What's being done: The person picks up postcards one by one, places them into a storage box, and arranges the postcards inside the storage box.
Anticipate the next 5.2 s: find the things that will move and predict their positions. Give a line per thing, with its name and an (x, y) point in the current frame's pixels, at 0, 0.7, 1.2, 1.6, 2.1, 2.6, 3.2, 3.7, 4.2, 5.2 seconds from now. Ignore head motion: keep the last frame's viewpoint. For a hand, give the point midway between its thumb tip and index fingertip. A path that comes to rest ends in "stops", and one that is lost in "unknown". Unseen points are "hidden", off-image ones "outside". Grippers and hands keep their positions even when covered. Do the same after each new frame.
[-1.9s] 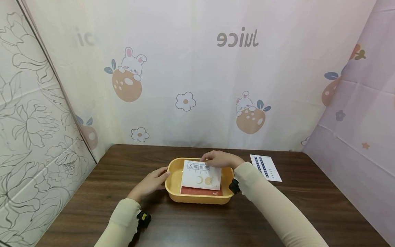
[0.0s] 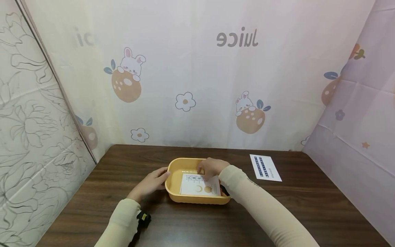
right hand: (208, 178) (211, 173) (222, 165) (228, 160) (250, 162) (265, 164) (274, 168) (277, 172) (280, 172) (283, 161)

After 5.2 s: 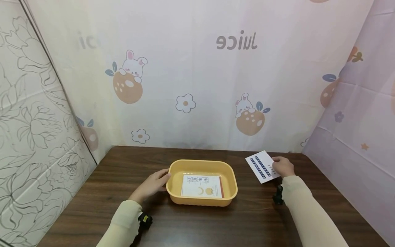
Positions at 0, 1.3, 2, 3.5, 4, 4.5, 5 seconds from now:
white postcard with blue text stripes: (263, 167) (250, 156) (238, 153) (208, 169) (206, 175) (204, 181) (204, 183)
right hand: (283, 163) (266, 150) (252, 144) (215, 158) (211, 164) (211, 169) (211, 171)

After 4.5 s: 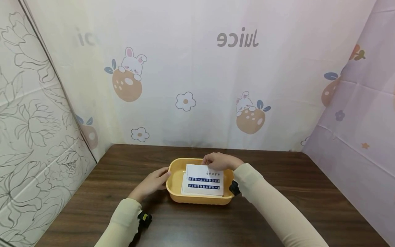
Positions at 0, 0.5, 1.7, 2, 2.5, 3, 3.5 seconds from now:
right hand: (211, 168) (211, 170) (210, 171) (210, 170) (217, 162) (225, 160) (235, 160)

